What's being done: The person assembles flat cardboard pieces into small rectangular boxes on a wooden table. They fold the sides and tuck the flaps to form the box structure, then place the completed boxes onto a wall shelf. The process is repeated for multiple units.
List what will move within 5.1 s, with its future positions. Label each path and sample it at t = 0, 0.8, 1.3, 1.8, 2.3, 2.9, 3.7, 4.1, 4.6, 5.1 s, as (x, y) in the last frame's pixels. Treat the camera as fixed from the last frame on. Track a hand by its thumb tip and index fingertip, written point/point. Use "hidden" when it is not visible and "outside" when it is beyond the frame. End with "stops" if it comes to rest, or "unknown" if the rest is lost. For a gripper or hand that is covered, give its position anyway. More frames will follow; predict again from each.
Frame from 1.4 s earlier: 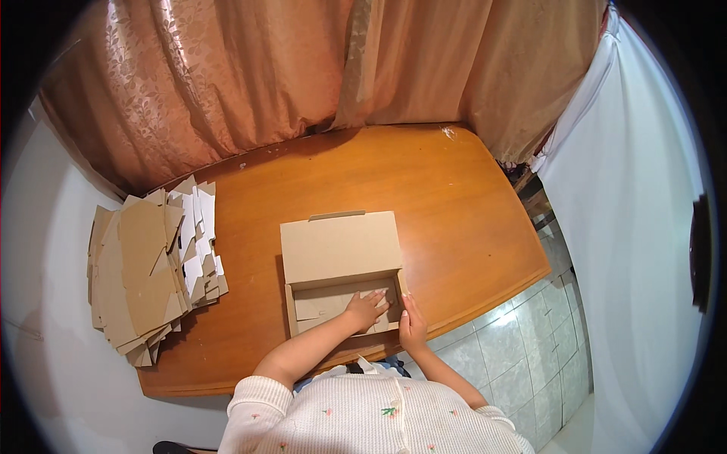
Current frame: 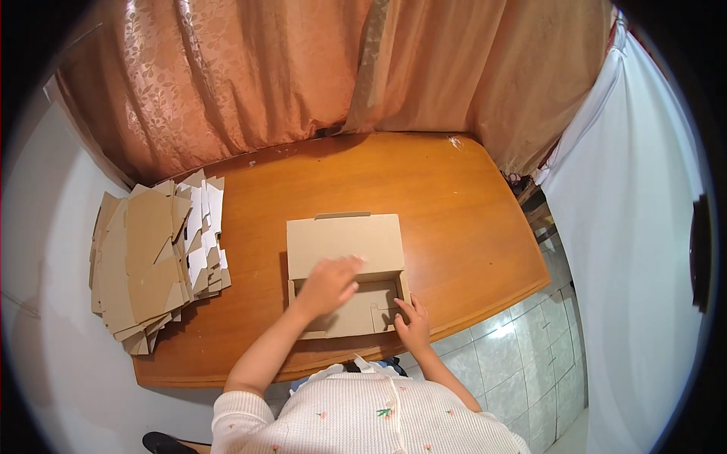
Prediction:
brown cardboard box: (346, 284) (345, 286) (347, 301) (351, 292) (351, 289) (352, 289) (352, 286) (346, 286) (350, 296) (341, 303)
left hand: (355, 289)/(362, 261) (278, 234)/(262, 223) (290, 285)/(285, 260) (311, 315)/(298, 290) (317, 322)/(304, 304) (320, 324)/(306, 307) (322, 327)/(317, 310) (324, 324)/(319, 309) (308, 304)/(308, 292) (340, 342)/(344, 321)
right hand: (398, 316)/(398, 300) (400, 302)/(416, 279) (398, 296)/(439, 267) (376, 313)/(397, 286) (377, 313)/(392, 289) (378, 313)/(387, 291) (374, 307)/(377, 286) (367, 270)/(375, 246) (373, 284)/(394, 289) (377, 293)/(382, 301)

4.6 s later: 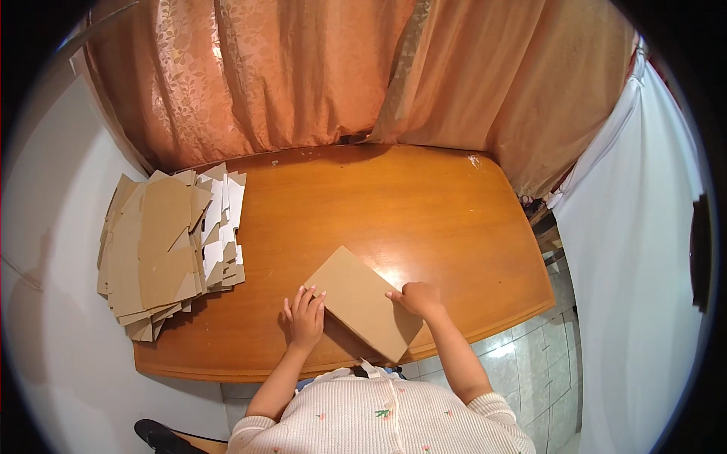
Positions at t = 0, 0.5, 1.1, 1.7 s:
brown cardboard box: (363, 303) (355, 309) stops
left hand: (322, 307)/(322, 295) (350, 346)/(356, 327) (334, 335)/(321, 312) (333, 333)/(318, 314)
right hand: (387, 293)/(407, 300) (391, 302)/(394, 310) (383, 317)/(375, 306) (382, 364)/(386, 329)

